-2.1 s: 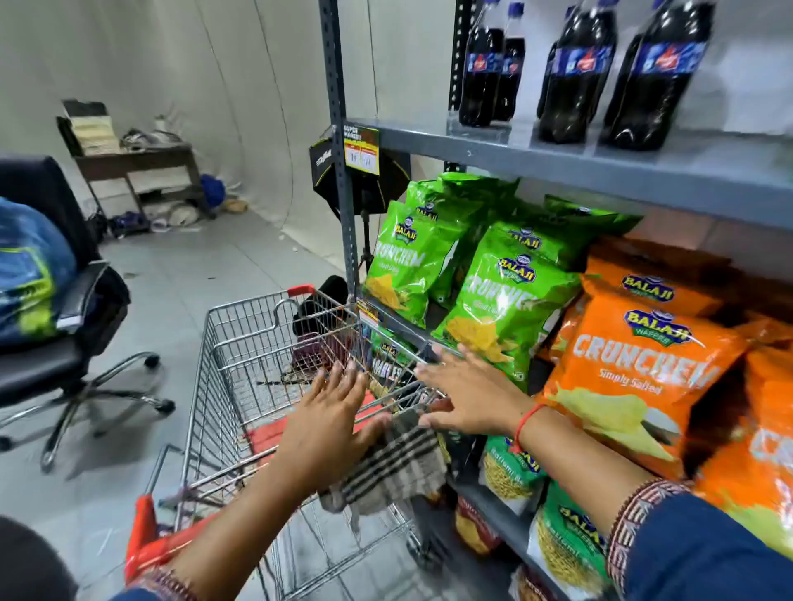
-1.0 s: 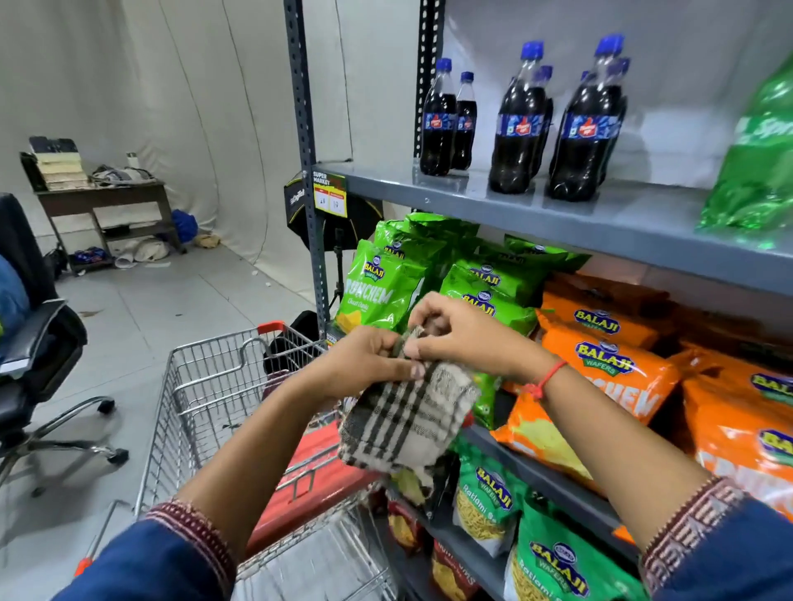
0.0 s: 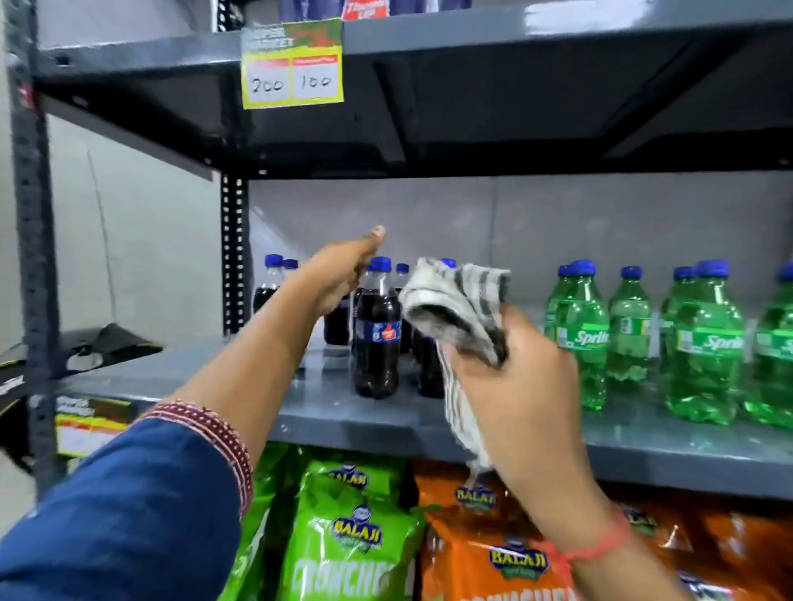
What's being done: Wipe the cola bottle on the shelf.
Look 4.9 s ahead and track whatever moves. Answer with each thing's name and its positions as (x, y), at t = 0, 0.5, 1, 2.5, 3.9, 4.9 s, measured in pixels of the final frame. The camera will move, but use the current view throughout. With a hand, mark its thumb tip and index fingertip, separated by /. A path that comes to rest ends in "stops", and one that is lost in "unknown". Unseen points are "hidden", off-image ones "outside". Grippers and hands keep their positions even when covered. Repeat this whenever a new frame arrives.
checkered cloth rag: (456, 328) (393, 352) (392, 356) (376, 328) (452, 320) (437, 341)
left hand: (393, 238)/(392, 260) (395, 255)/(402, 269) (396, 253)/(403, 268) (395, 257)/(401, 271) (435, 196)/(435, 194) (462, 260)/(465, 272)
right hand: (450, 340)/(450, 292) (332, 373)/(355, 327) (357, 371)/(358, 318) (363, 322)/(395, 276) (488, 366)/(456, 291) (433, 356)/(432, 310)

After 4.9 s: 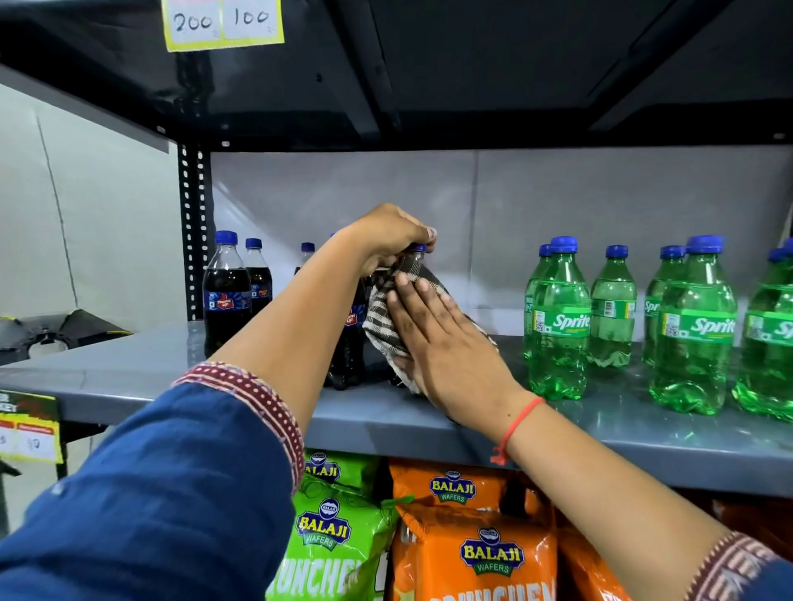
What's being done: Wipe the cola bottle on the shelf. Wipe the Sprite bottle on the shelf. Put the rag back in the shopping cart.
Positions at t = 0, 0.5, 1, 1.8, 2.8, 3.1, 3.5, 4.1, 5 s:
checkered cloth rag: (403, 325) (399, 313) (402, 316) (423, 349) (544, 325) (544, 327) (545, 321) (560, 354) (514, 381)
left hand: (434, 236)/(437, 248) (434, 235)/(437, 249) (432, 235)/(436, 250) (435, 234)/(435, 245) (583, 237)/(587, 245) (583, 236)/(586, 245) (583, 235)/(586, 246) (593, 228)/(591, 239) (459, 259)/(429, 272)
right hand: (399, 342)/(400, 291) (414, 332)/(403, 286) (421, 327)/(401, 284) (472, 366)/(407, 345) (551, 353)/(544, 290) (548, 343)/(545, 290) (551, 358)/(537, 299) (591, 378)/(546, 364) (589, 310)/(583, 285)

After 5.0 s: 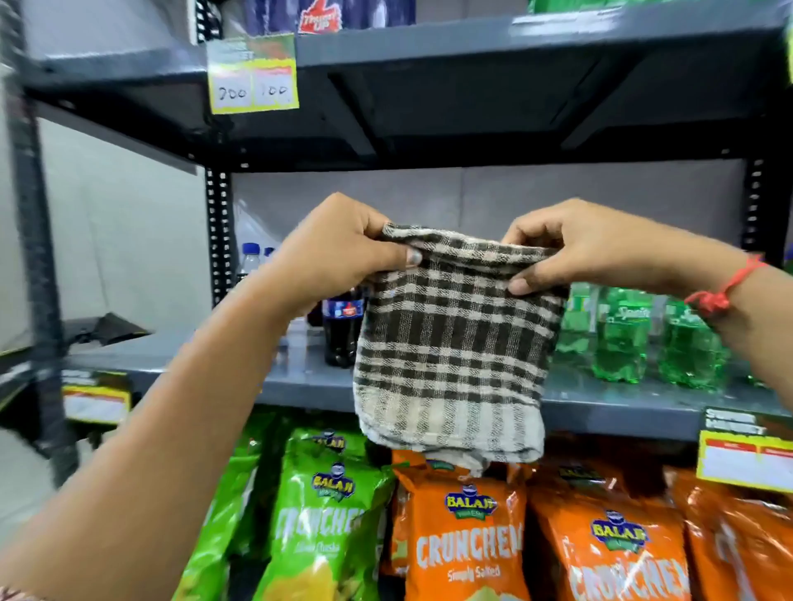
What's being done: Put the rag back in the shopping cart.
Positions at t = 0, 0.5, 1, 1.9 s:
checkered cloth rag: (456, 344) (367, 574) outside outside
left hand: (417, 263)/(400, 272) (290, 546)/(239, 566) outside outside
right hand: (507, 297)/(502, 279) (394, 485)/(396, 475) outside outside

